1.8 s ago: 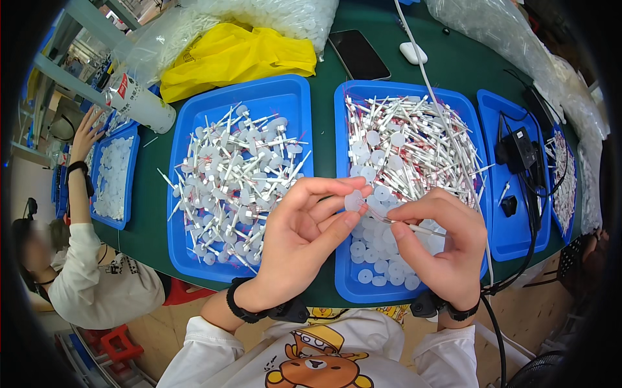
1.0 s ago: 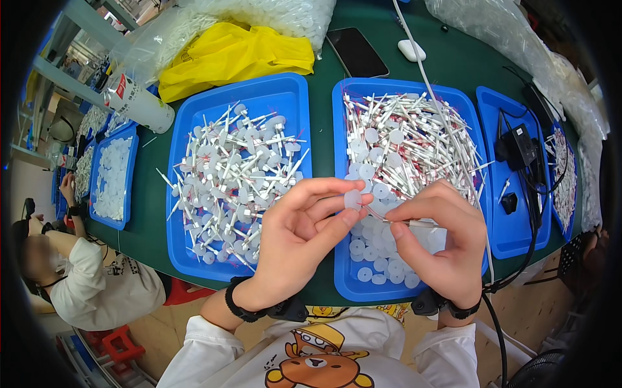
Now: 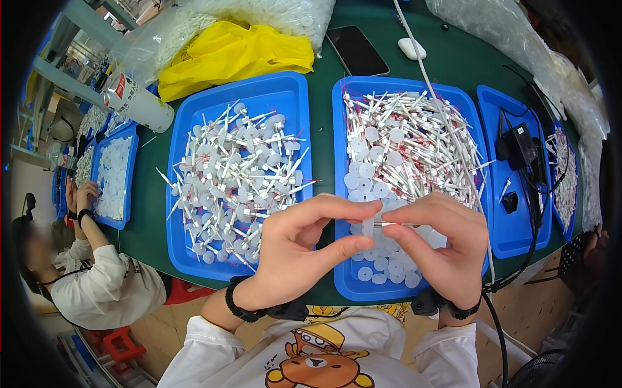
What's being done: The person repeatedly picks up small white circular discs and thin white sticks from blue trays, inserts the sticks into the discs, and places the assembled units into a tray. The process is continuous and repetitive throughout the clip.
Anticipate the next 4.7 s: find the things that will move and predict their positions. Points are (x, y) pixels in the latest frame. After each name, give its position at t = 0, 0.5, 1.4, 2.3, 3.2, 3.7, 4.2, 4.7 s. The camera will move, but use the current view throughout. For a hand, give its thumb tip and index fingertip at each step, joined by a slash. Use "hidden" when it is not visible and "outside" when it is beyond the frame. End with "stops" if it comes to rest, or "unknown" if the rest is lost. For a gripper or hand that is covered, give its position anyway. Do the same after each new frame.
small white disc: (368, 225) (371, 237) hidden hidden hidden hidden hidden hidden
small white disc: hidden hidden hidden hidden (352, 203) (359, 213) (360, 216) (361, 219)
thin white stick with red wires: hidden hidden hidden hidden (421, 207) (435, 202) (413, 218) (393, 221)
left hand: (363, 249)/(369, 210) (367, 255)/(374, 224) (325, 204)/(328, 186) (365, 238)/(375, 222) (360, 222)/(347, 190) (362, 236)/(354, 196) (363, 243)/(356, 198) (364, 241)/(361, 202)
right hand: (388, 233)/(392, 219) (383, 239)/(383, 234) (413, 200)/(407, 184) (398, 193)/(403, 156) (407, 222)/(422, 178) (427, 211)/(449, 170) (405, 230)/(418, 191) (392, 234)/(395, 212)

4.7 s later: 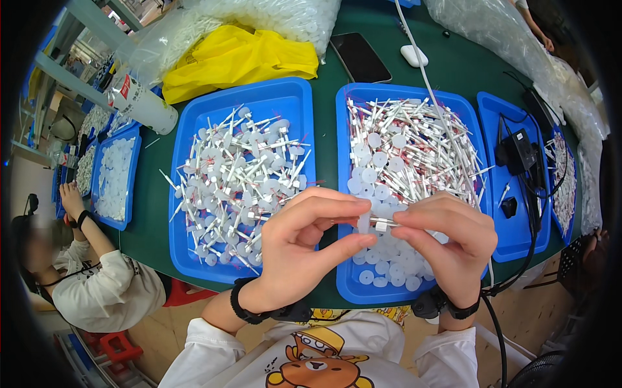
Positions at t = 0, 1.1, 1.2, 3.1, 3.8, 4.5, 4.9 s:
small white disc: (364, 222) (369, 239) (369, 239) hidden hidden hidden hidden
thin white stick with red wires: hidden hidden hidden (407, 187) (455, 208) (441, 209) (437, 234)
left hand: (366, 244)/(364, 206) (368, 256)/(364, 231) (368, 256)/(364, 232) (366, 227)/(365, 202) (364, 235)/(358, 198) (360, 230)/(373, 195) (365, 238)/(365, 195)
right hand: (394, 237)/(397, 216) (393, 239)/(390, 230) (392, 239)/(389, 230) (407, 198)/(412, 186) (425, 221)/(442, 199) (418, 217)/(430, 200) (405, 240)/(418, 219)

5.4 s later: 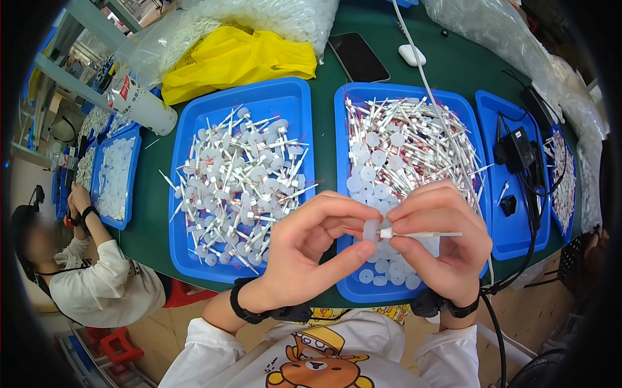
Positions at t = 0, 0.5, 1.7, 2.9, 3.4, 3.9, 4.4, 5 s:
small white disc: (371, 231) (374, 245) hidden hidden hidden hidden hidden hidden
small white disc: hidden hidden hidden hidden (368, 212) (370, 211) (380, 226) (381, 228)
thin white stick with red wires: hidden hidden hidden (389, 188) (397, 196) (441, 178) (462, 223) (454, 236)
left hand: (369, 252)/(373, 209) (370, 266)/(369, 233) (310, 205)/(275, 180) (367, 244)/(367, 228) (368, 229)/(375, 196) (362, 224)/(372, 190) (368, 243)/(383, 207) (369, 243)/(385, 205)
right hand: (389, 239)/(397, 223) (389, 255)/(401, 235) (422, 191)/(418, 164) (410, 222)/(397, 197) (405, 204)/(410, 187) (428, 195)/(430, 179) (417, 234)/(436, 211) (408, 240)/(423, 222)

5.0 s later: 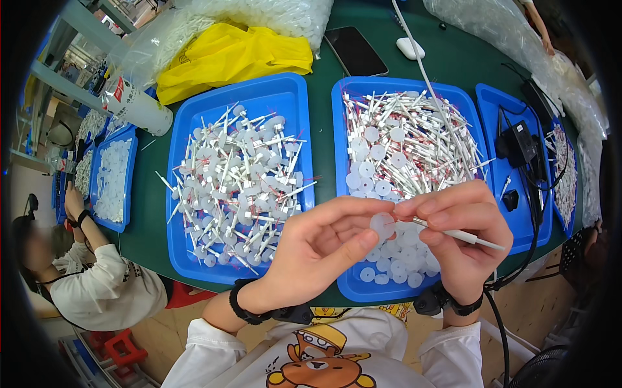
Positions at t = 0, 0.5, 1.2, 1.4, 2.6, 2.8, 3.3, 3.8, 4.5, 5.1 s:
small white disc: (382, 226) (380, 225) (374, 234) (376, 240) hidden hidden (327, 153) stops
thin white stick with red wires: (457, 234) (450, 227) (419, 238) (420, 239) hidden hidden (305, 153) stops
left hand: (370, 242)/(386, 203) (369, 242)/(385, 201) (368, 256)/(373, 217) (371, 256)/(376, 225) (290, 196)/(274, 180) (338, 223)/(342, 198) (366, 243)/(373, 229) (367, 232)/(369, 209) (339, 206)/(339, 179) (350, 217)/(346, 184)
right hand: (410, 239)/(426, 221) (399, 241)/(415, 217) (389, 246)/(391, 226) (387, 248)/(390, 228) (429, 185)/(426, 156) (424, 189)/(415, 166) (421, 199)/(415, 190) (419, 203)/(419, 198) (398, 211)/(396, 195) (405, 206)/(398, 190)

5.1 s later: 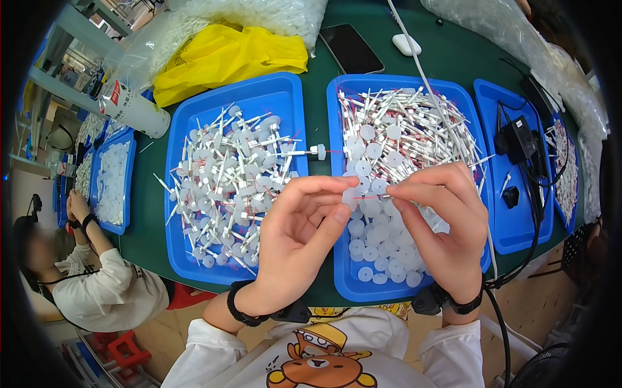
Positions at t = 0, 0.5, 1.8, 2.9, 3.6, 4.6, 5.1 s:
small white disc: (350, 198) (365, 214) hidden hidden hidden hidden hidden
thin white stick with red wires: (395, 197) (388, 211) hidden hidden hidden hidden hidden
thin white stick with red wires: hidden hidden hidden hidden (416, 195) (384, 212) (378, 215)
left hand: (345, 217)/(340, 183) (361, 237)/(358, 199) (313, 218)/(320, 196) (360, 235)/(358, 216) (358, 234)/(354, 202) (355, 228)/(359, 185) (364, 234)/(370, 195)
right hand: (402, 204)/(393, 189) (389, 219)/(390, 203) (422, 183)/(420, 162) (404, 206)/(403, 194) (418, 196)/(439, 149) (387, 224)/(382, 207) (391, 223)/(384, 212)

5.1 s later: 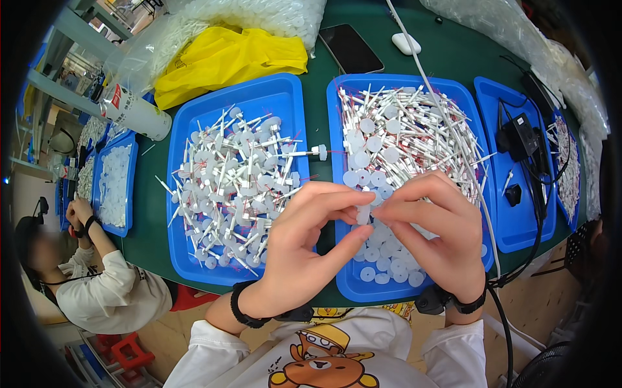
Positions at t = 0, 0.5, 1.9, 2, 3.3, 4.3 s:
small white disc: (363, 213) (369, 223) (372, 239) (372, 239) hidden hidden
thin white stick with red wires: (379, 214) (390, 227) (382, 239) (382, 239) hidden hidden
left hand: (365, 234)/(371, 195) (372, 245)/(376, 203) (371, 258)/(371, 228) (371, 258)/(371, 228) (370, 251)/(381, 230) (366, 242)/(369, 219)
right hand: (393, 223)/(385, 212) (385, 238)/(382, 218) (383, 236)/(389, 247) (383, 235)/(388, 248) (407, 206)/(403, 192) (393, 208)/(392, 194)

